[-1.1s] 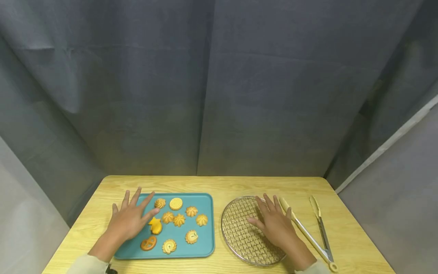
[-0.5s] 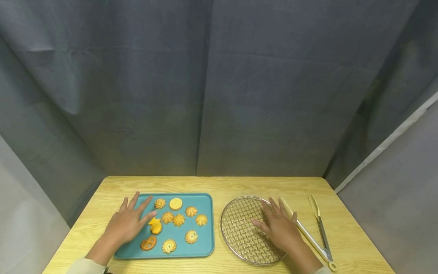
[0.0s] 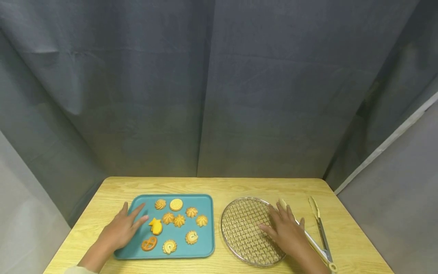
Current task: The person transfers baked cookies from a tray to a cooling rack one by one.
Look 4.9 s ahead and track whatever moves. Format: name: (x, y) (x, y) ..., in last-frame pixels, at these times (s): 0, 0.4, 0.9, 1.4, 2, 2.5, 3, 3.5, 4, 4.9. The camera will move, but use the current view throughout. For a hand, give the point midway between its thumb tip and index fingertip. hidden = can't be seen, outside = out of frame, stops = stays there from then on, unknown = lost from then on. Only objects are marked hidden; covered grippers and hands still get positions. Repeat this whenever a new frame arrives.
left hand: (155, 207) (149, 213) (141, 218) (138, 225) stops
right hand: (269, 212) (277, 215) (291, 220) (305, 224) (316, 228) (321, 229) (319, 229) (317, 230) (322, 228) (325, 225)

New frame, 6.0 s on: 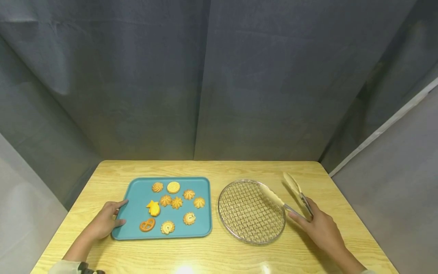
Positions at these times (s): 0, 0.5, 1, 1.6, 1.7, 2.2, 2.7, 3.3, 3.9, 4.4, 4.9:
metal tongs with cream tips: (297, 205) (291, 207) (285, 207) (275, 208) (274, 207) (266, 208) (258, 210) (248, 212) (239, 212) (232, 211) (225, 210)
right hand: (303, 203) (296, 203) (291, 203) (280, 204) (279, 204) (272, 205) (263, 207) (254, 209) (245, 209) (238, 208) (232, 207)

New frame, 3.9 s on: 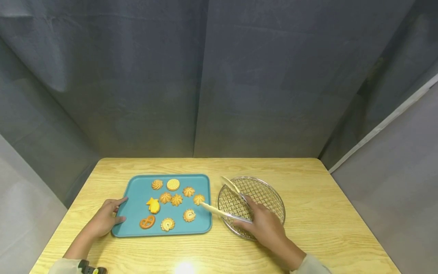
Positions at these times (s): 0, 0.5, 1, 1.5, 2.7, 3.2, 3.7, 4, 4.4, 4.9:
metal tongs with cream tips: (239, 209) (232, 208) (225, 207) (222, 207) (221, 207) (224, 206) (228, 204) (232, 203) (237, 203) (243, 202)
golden ridged swirl cookie: (199, 199) (199, 199) (199, 199) (199, 199) (198, 199) (201, 197) (205, 196) (209, 194) (214, 192) (220, 191)
right hand: (244, 206) (238, 205) (232, 204) (231, 205) (229, 206) (231, 205) (235, 204) (239, 203) (244, 203) (249, 202)

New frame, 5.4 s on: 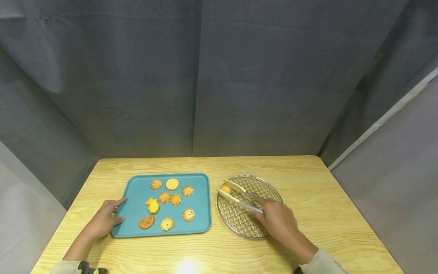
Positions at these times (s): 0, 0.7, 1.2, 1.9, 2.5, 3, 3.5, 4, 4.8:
metal tongs with cream tips: (248, 201) (251, 202) (251, 202) (250, 202) (245, 203) (239, 204) (235, 206) (232, 208) (226, 213)
right hand: (255, 201) (258, 202) (259, 202) (257, 201) (253, 203) (247, 204) (244, 206) (241, 208) (235, 213)

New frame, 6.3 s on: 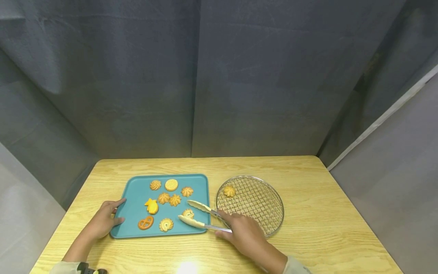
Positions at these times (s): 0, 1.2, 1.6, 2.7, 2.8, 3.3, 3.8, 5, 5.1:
metal tongs with cream tips: (215, 221) (216, 218) (218, 217) (230, 212) (232, 211) (240, 208) (248, 206) (260, 200) (260, 200)
round scalloped cookie with dark specks: (188, 215) (190, 211) (192, 209) (206, 204) (208, 203) (216, 198) (225, 194) (239, 185) (240, 185)
right hand: (223, 218) (224, 216) (226, 217) (239, 213) (241, 212) (248, 209) (255, 206) (269, 199) (269, 199)

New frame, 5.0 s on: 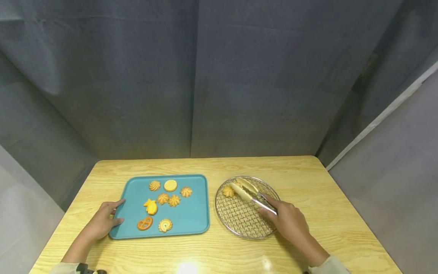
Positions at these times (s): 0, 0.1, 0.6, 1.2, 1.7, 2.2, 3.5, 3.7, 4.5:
metal tongs with cream tips: (259, 200) (259, 200) (260, 200) (261, 200) (261, 200) (259, 200) (248, 200) (245, 199) (237, 201)
right hand: (268, 199) (268, 199) (269, 199) (270, 200) (269, 199) (267, 199) (254, 199) (252, 199) (246, 200)

